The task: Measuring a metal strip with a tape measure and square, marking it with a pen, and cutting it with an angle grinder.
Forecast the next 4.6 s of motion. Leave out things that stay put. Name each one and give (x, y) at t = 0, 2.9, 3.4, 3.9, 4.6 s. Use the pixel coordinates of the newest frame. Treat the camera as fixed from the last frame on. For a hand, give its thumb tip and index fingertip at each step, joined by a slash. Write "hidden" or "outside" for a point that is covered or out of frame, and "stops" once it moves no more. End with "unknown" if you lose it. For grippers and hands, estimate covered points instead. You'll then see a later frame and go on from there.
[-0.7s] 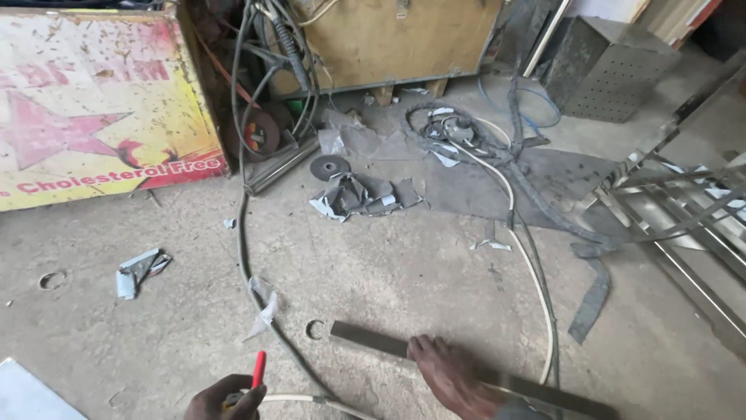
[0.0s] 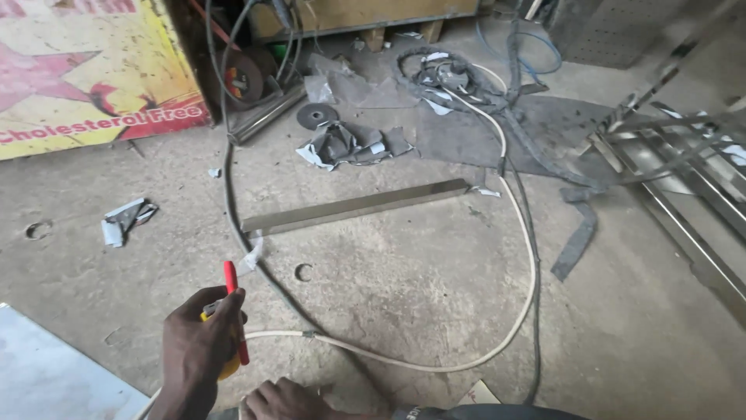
long square steel tube: hidden hidden (295, 339) (295, 339) (310, 332)
yellow tape measure: (224, 346) (355, 316) (377, 326) (406, 352) (405, 401)
red marker pen: (237, 313) (346, 285) (367, 293) (408, 318) (439, 348)
left hand: (243, 290)/(245, 298) (357, 278)/(350, 277) (373, 282)/(368, 282) (406, 303)/(400, 308) (351, 332)/(347, 314)

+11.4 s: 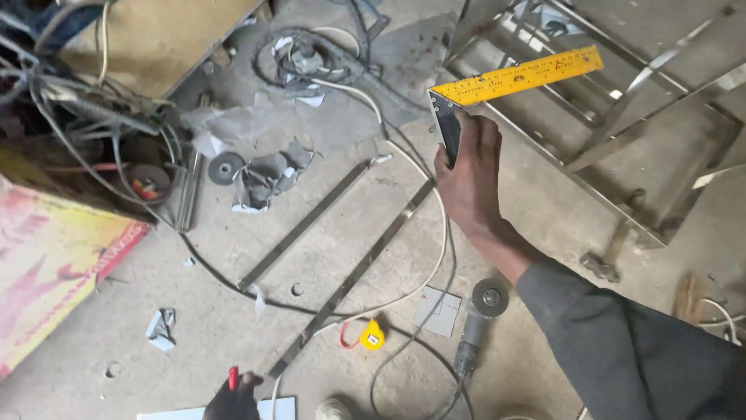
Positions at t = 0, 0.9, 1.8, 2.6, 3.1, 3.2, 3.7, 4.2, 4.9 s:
long square steel tube: (312, 325) (300, 340) stops
yellow tape measure: (372, 336) (372, 336) (372, 336) (372, 336) (363, 340) (362, 337) (338, 324) (315, 348) (334, 374)
red marker pen: (233, 380) (291, 359) (288, 375) (268, 369) (296, 356) (293, 365) (314, 366) (319, 371) (326, 361)
yellow try square: (495, 84) (330, 230) (273, 320) (255, 318) (306, 294) (306, 293) (301, 300) stops
left hand: (262, 406)/(265, 378) (297, 337)/(305, 334) (277, 349)/(287, 353) (270, 356)/(267, 351) (309, 339)/(301, 329) (308, 344)/(295, 342) (320, 352)/(326, 348) (310, 342)/(322, 349) (332, 354)/(339, 361)
right hand: (442, 149)/(455, 112) (328, 282)/(322, 272) (315, 333)/(306, 320) (335, 305)/(332, 302) (373, 354)/(353, 358) (368, 350)/(349, 351) (330, 337)/(324, 329) (324, 361)/(326, 350) (340, 282)/(344, 286)

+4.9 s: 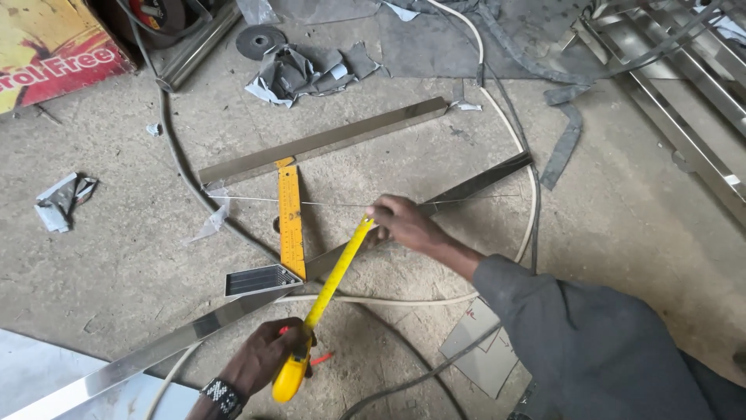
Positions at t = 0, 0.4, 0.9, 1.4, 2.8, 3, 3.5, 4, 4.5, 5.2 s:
long square steel tube: (268, 295) (268, 295) (268, 295) (273, 306) (277, 320) (259, 328) (253, 332) (251, 335) (256, 332) (268, 328)
yellow tape measure: (291, 373) (278, 382) (286, 398) (287, 381) (240, 370) (226, 374) (219, 375) (223, 381) (223, 379) (218, 395)
red marker pen: (289, 338) (256, 372) (280, 354) (282, 337) (178, 364) (161, 363) (194, 346) (204, 339) (216, 337) (271, 317)
red marker cap: hidden hidden hidden hidden hidden hidden hidden hidden (283, 284) (335, 243)
thin metal wire rod: (361, 205) (363, 203) (357, 191) (350, 179) stops
left hand: (306, 330)/(312, 349) (302, 334)/(304, 354) (311, 347)/(315, 368) (309, 336)/(317, 350) (281, 319)/(263, 349) (264, 330)/(254, 338) (257, 332)/(245, 332) (255, 329)/(234, 324) (258, 338)/(233, 326) (260, 349)/(237, 348)
right hand: (368, 211)/(371, 224) (463, 193)/(458, 192) (450, 184)/(434, 176) (406, 241)/(392, 253) (521, 195)/(528, 205) (491, 179)/(496, 179) (265, 326)/(258, 308) (246, 322)/(248, 313) (288, 284)/(277, 283) (287, 316)/(286, 308)

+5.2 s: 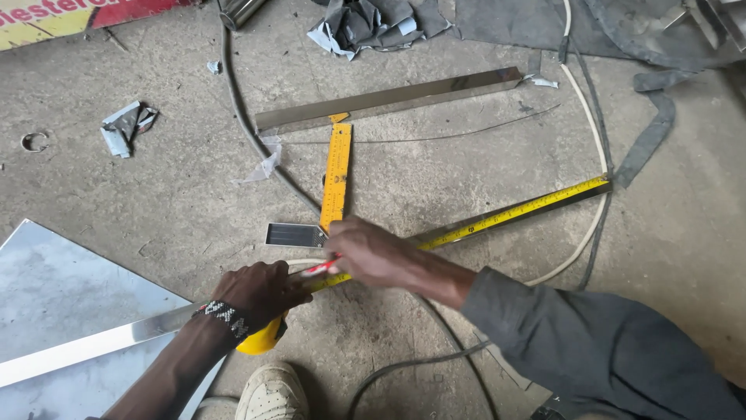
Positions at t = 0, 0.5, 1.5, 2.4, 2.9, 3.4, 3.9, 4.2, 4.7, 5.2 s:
long square steel tube: (309, 280) (311, 277) (322, 278) (317, 280) (325, 277) stops
yellow tape measure: (261, 334) (259, 333) (252, 311) (250, 312) (247, 307) (243, 308) (243, 308) (244, 307) (243, 307) (300, 354)
red marker pen: (321, 268) (406, 127) (644, 180) (606, 177) (524, 180) (499, 196) (496, 198) (497, 198) (501, 199) (459, 226)
red marker cap: (392, 204) (430, 180) stops
left hand: (305, 297)/(283, 293) (310, 294)/(287, 297) (304, 277)/(280, 286) (279, 292)/(291, 281) (302, 277)/(270, 285) (298, 276)/(269, 285) (298, 275)/(271, 283) (299, 274)/(269, 283) (298, 276)/(270, 284) (333, 325)/(335, 305)
right hand: (336, 270)/(335, 262) (434, 157)/(424, 162) (635, 168)/(637, 163) (616, 170)/(614, 169) (490, 197)/(491, 199) (470, 207)/(470, 216) (468, 210)/(467, 217) (468, 210)/(468, 217) (471, 208)/(469, 212) (445, 225)/(429, 223)

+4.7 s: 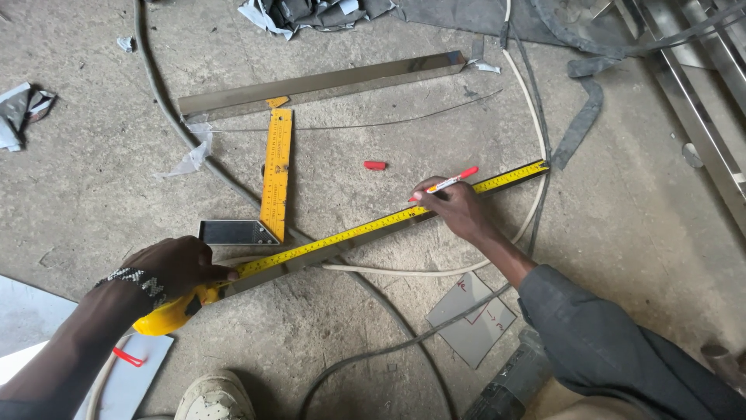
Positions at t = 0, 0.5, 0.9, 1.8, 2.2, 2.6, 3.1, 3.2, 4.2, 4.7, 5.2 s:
long square steel tube: (263, 276) (263, 276) (263, 276) (263, 276) (303, 257) (301, 259) (303, 259) (303, 259) (299, 260) (304, 260) (305, 261)
yellow tape measure: (167, 315) (236, 360) (265, 380) (297, 369) stops
red marker pen: (446, 183) (406, 211) (401, 203) (500, 187) (502, 197) (467, 209) (454, 220) (451, 221) (448, 196) (476, 203) (458, 215)
yellow try square: (275, 189) (275, 189) (275, 189) (393, 204) (396, 193) (394, 194) (395, 193) (395, 194) (389, 202) (388, 197) (390, 195)
left hand: (236, 274)/(205, 286) (278, 324)/(280, 302) (292, 368)/(301, 312) (384, 273)/(388, 249) (382, 269)/(397, 237) (378, 270)/(403, 232) (379, 269)/(406, 232) (378, 270)/(406, 232) (381, 270)/(394, 239) (376, 271)/(399, 233) (376, 272)/(401, 231)
right hand: (417, 193)/(416, 197) (391, 212)/(375, 210) (371, 197)/(357, 196) (479, 178)/(466, 173) (478, 193)/(462, 194) (456, 207)/(447, 201) (445, 225)/(431, 209) (444, 225)/(429, 210) (442, 214)/(446, 211) (463, 198)/(455, 193) (454, 214)/(447, 207)

